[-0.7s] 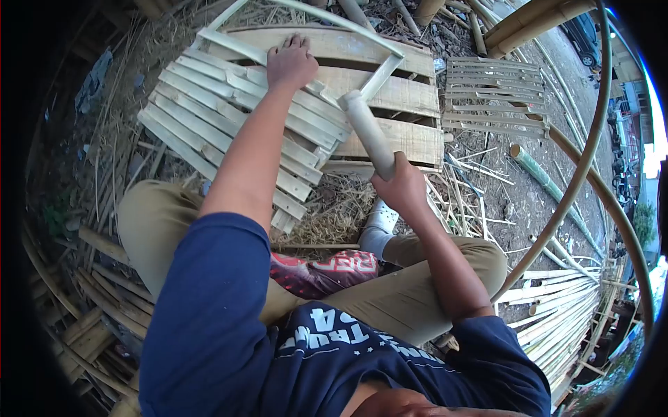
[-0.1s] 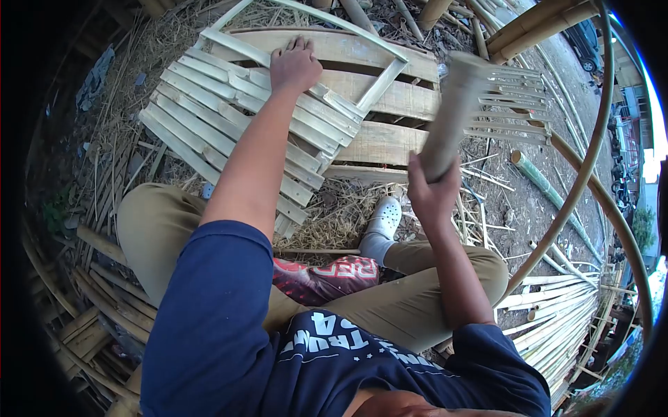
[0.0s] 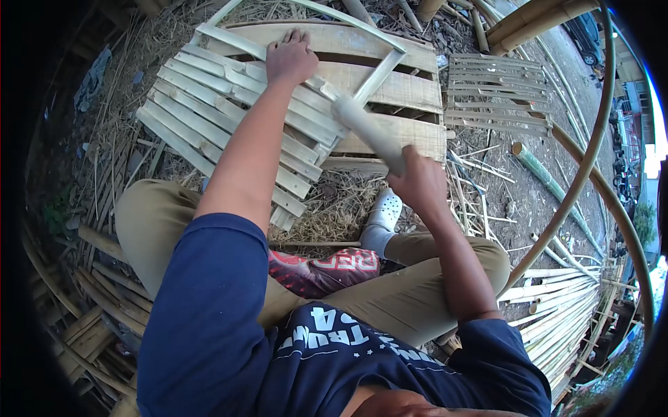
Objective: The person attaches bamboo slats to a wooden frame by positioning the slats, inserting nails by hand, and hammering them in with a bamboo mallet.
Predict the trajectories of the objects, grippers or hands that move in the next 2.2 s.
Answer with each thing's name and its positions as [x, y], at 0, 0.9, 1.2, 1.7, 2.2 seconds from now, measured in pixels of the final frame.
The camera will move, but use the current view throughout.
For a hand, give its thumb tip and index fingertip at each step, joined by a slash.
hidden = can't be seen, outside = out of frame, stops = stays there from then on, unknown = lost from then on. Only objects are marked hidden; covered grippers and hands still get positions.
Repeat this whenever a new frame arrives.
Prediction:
bamboo mallet: [373, 136] [396, 123] [386, 131] [379, 129] [385, 133]
right hand: [392, 162]/[407, 151] [416, 161]/[426, 152] [413, 163]/[422, 152] [408, 164]/[416, 149] [397, 170]/[410, 161]

